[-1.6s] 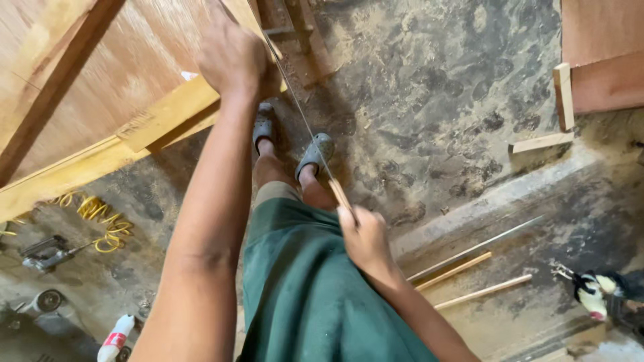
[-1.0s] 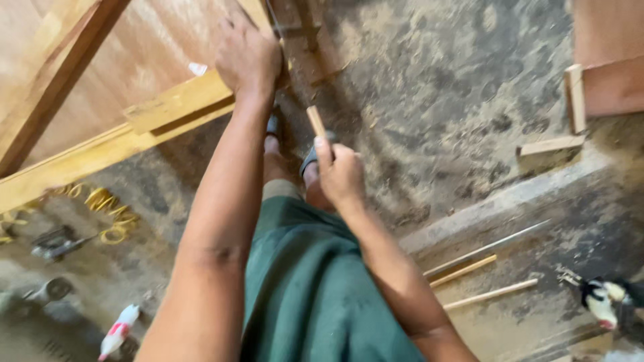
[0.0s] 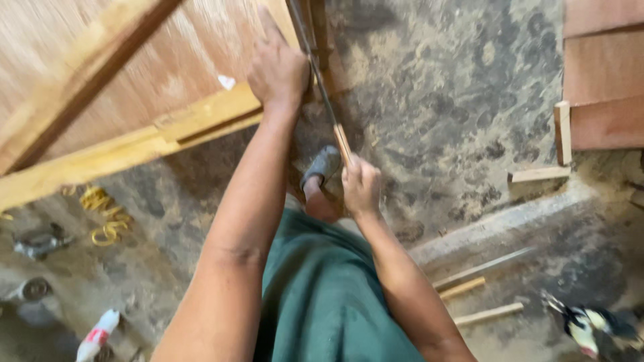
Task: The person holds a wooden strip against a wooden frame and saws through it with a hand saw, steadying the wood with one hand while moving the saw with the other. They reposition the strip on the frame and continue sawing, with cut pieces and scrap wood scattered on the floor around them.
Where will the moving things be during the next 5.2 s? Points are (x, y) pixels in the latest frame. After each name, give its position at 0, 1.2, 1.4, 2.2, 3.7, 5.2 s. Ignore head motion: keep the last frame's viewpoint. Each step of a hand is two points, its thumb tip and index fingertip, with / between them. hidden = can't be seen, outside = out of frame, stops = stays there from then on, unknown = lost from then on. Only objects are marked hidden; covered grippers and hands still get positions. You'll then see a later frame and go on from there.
hand saw with orange and black handle: (323, 93) (325, 99) (352, 169) (320, 80) (395, 164) (280, 10)
left hand: (290, 40)/(255, 8) (277, 41)/(274, 42) (286, 36)/(269, 27) (294, 26)/outside (284, 42)/(252, 5) unknown
right hand: (351, 154)/(344, 168) (355, 168)/(354, 174) (383, 236)/(380, 251) (346, 148)/(345, 160) (408, 228)/(397, 243) (317, 83)/(318, 109)

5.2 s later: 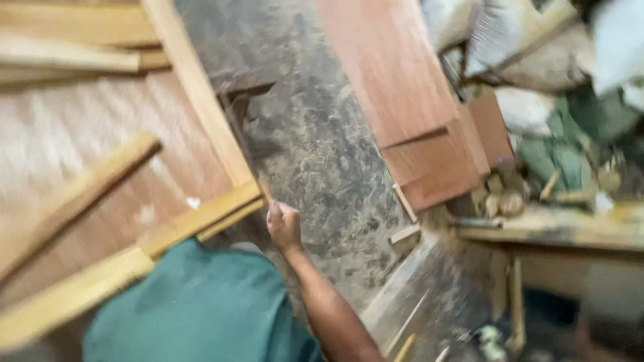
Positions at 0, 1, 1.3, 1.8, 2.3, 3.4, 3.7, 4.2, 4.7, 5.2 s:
hand saw with orange and black handle: (252, 161) (171, 76) (166, 81) stops
short yellowish wooden strip: (201, 217) (195, 213) (195, 216) (123, 214) (0, 242) (97, 266) (84, 264) (95, 267) stops
long wooden strip with reddish streaks: (70, 201) (70, 201) (70, 201) (70, 201) (38, 207) (139, 245) (135, 239) (137, 249) (120, 253) (124, 254)
left hand: outside (182, 225)/(163, 201) (183, 240)/(165, 216) (100, 257)/(66, 235) outside (62, 305)/(40, 285) (34, 307)/(20, 284) (36, 308)/(33, 285) outside (16, 325)/outside
right hand: (274, 199)/(273, 216) (210, 131)/(222, 124) (213, 146)/(213, 129) (178, 197)/(165, 166) (68, 209)/(30, 186) (168, 233)/(161, 220) (153, 236)/(149, 218) (165, 238)/(154, 224) (174, 245)/(154, 211) (178, 244)/(161, 218)

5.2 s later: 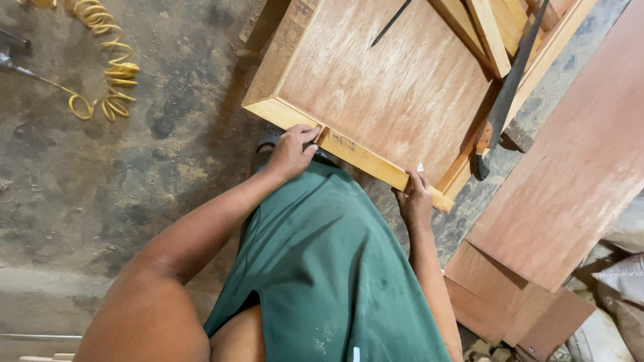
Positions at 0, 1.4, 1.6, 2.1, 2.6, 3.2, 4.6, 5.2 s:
short yellowish wooden strip: (364, 159) (388, 172) (373, 168) (361, 158) (352, 147) (362, 160) (367, 167) (365, 166)
long wooden strip with reddish streaks: (377, 168) (380, 166) (386, 170) (354, 156) (368, 163) (378, 171) (393, 179) (393, 175)
black pen: (392, 20) (392, 20) (392, 20) (392, 20) (390, 18) (451, 169) (382, 232) (381, 233)
left hand: (314, 147)/(317, 128) (378, 188)/(400, 154) (372, 187)/(388, 165) (364, 179)/(376, 159) (382, 173)/(385, 166) (389, 180)/(392, 173) (367, 178)/(379, 162) (367, 176)/(378, 163)
right hand: (393, 190)/(408, 171) (446, 172)/(459, 166) (438, 161)/(449, 155) (394, 101)/(397, 91) (374, 22)/(385, 35) (447, 159)/(438, 166) (376, 217)/(374, 215) (373, 222)/(369, 219)

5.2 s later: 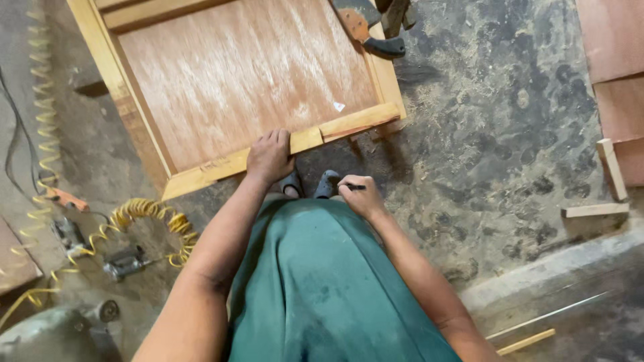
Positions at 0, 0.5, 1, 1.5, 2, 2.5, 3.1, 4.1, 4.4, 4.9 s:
hand saw with orange and black handle: (350, 8) (350, 8) (350, 8) outside (395, 21) (425, 80) (415, 104) (415, 104) (417, 125) (420, 134)
short yellowish wooden strip: (260, 156) (213, 120) (168, 62) (169, 58) (169, 58) (169, 58) (169, 58) hidden hidden hidden
long wooden strip with reddish streaks: (312, 134) (305, 144) (305, 144) (303, 150) (335, 130) (366, 104) (376, 114) (374, 107) stops
black pen: (351, 186) (368, 146) (225, 28) (225, 28) (225, 28) (225, 28) hidden hidden hidden hidden
left hand: (291, 155)/(286, 139) (253, 115)/(239, 98) (225, 60)/(206, 30) (314, 162)/(313, 136) (351, 128)/(348, 116) (379, 117)/(367, 98) (392, 95)/(369, 83) (392, 92)/(369, 68) (394, 89)/(370, 81) (396, 89)/(374, 82)
right hand: (341, 183)/(339, 184) (352, 152)/(351, 154) (305, 75)/(305, 80) (370, 75)/(382, 36) (424, 78)/(430, 71) (448, 142)/(443, 155) (444, 159)/(433, 176) (437, 153)/(429, 171) (443, 178)/(435, 195) (450, 200)/(441, 215)

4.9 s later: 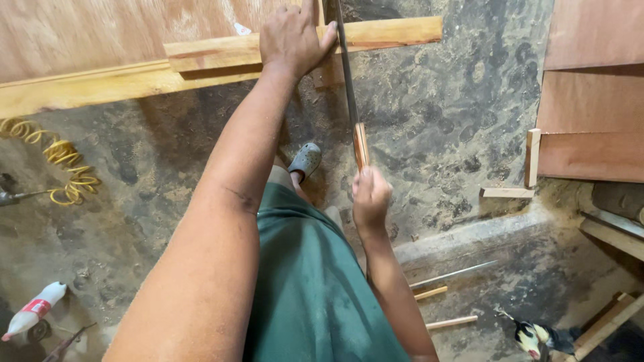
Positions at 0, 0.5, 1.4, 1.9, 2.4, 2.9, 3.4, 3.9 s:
hand saw with orange and black handle: (350, 93) (348, 85) (350, 130) (353, 139) (353, 143) (352, 103) (354, 87) (347, 49)
left hand: (335, 24)/(308, 6) (334, 27)/outside (337, 29)/(309, 6) (338, 27)/(311, 7) (327, 18)/(313, 9) (321, 7)/(310, 17) (324, 11)/(310, 24) (325, 11)/(311, 24)
right hand: (368, 178)/(356, 192) (367, 167)/(354, 183) (366, 196)/(354, 198) (372, 208)/(358, 215) (373, 210)/(359, 213) (372, 176)/(362, 189) (371, 167)/(365, 177) (367, 120)/(353, 136)

